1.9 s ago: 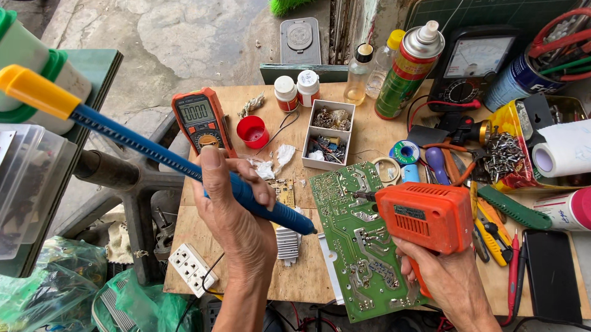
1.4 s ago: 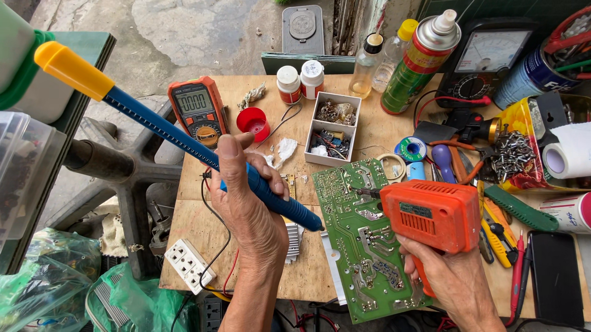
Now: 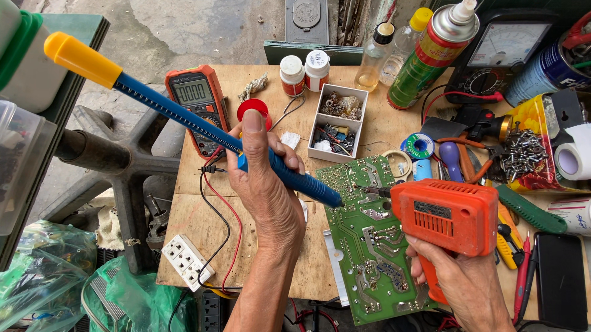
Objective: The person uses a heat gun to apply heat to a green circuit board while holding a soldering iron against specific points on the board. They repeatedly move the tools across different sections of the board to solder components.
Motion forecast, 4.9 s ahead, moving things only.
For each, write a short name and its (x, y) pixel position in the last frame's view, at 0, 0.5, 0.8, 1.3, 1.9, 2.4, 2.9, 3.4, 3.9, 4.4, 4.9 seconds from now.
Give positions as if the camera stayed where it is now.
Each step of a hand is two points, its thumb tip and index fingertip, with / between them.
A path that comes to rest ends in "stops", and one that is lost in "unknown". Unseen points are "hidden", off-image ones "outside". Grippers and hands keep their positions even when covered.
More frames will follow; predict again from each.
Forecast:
blue and yellow desoldering pump: (217, 136) (247, 121) (253, 124) (258, 120) (261, 119) (182, 149) (187, 188) (183, 193) (174, 193) (165, 191) (360, 313)
orange soldering gun: (443, 219) (445, 219) (445, 219) (446, 217) (445, 219) (480, 228) (416, 135) (398, 89) (396, 90) (484, 155) outside
left hand: (248, 121)/(254, 126) (278, 105)/(277, 114) (281, 106)/(280, 115) (272, 112)/(283, 113) (286, 111)/(290, 117) (198, 135)/(215, 129) (217, 172)/(198, 168) (208, 177)/(199, 174) (194, 178)/(190, 171) (201, 175)/(203, 171) (340, 317)/(337, 294)
right hand: (411, 233)/(405, 246) (412, 232)/(407, 246) (413, 232)/(407, 244) (415, 232)/(407, 239) (414, 232)/(407, 241) (439, 234)/(429, 230) (387, 162)/(387, 179) (376, 119)/(378, 132) (374, 122)/(377, 140) (442, 177)/(439, 188) (519, 214)/(514, 191)

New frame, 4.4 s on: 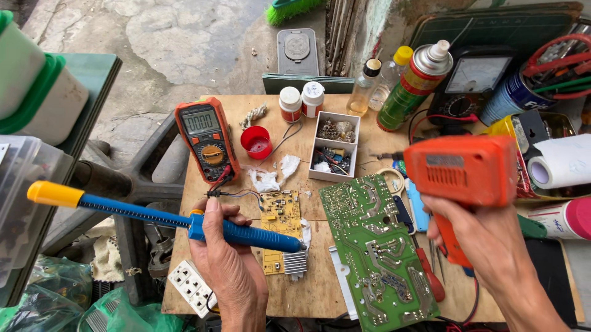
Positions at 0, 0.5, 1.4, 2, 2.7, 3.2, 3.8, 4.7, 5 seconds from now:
blue and yellow desoldering pump: (177, 221) (364, 328) (400, 310) (411, 320) (212, 181) (237, 162) (237, 167) (242, 170) (251, 168)
orange soldering gun: (459, 175) (551, 214) (524, 252) (549, 253) (464, 257) (451, 263) (445, 261) (442, 262) (440, 261)
left hand: (211, 204)/(211, 200) outside/(341, 311) (402, 302)/(414, 293) (417, 310)/(414, 303) (248, 175)/(257, 164) (264, 147)/(275, 153) (257, 153)/(282, 175) (260, 156)/(275, 155) (267, 154)/(287, 169)
right hand: (426, 196)/(425, 205) (493, 226)/(487, 206) (473, 255)/(461, 235) (500, 254)/(483, 230) (435, 274)/(433, 247) (420, 276)/(426, 268) (420, 283)/(418, 271) (416, 283)/(414, 278) (415, 283)/(411, 278)

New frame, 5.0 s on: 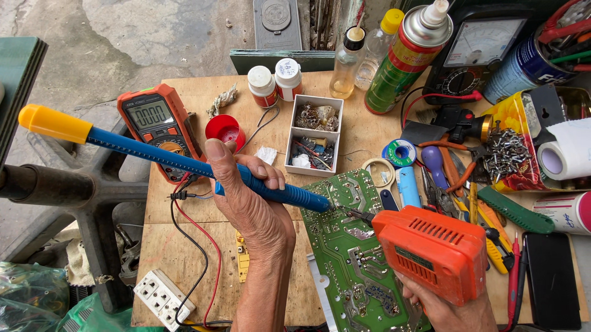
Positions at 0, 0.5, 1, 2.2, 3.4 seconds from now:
blue and yellow desoldering pump: (194, 166) (193, 163) (191, 164) (204, 158) (191, 156)
orange soldering gun: (430, 253) (428, 252) (427, 251) (428, 247) (453, 245)
left hand: (212, 149)/(243, 164) (209, 148)/(241, 162) (202, 150)/(231, 146) (215, 146)/(254, 166) (177, 166)/(222, 133)
right hand: (402, 277)/(399, 271) (401, 276)/(403, 265) (399, 276)/(398, 275) (401, 269)/(396, 250) (416, 257)/(405, 252)

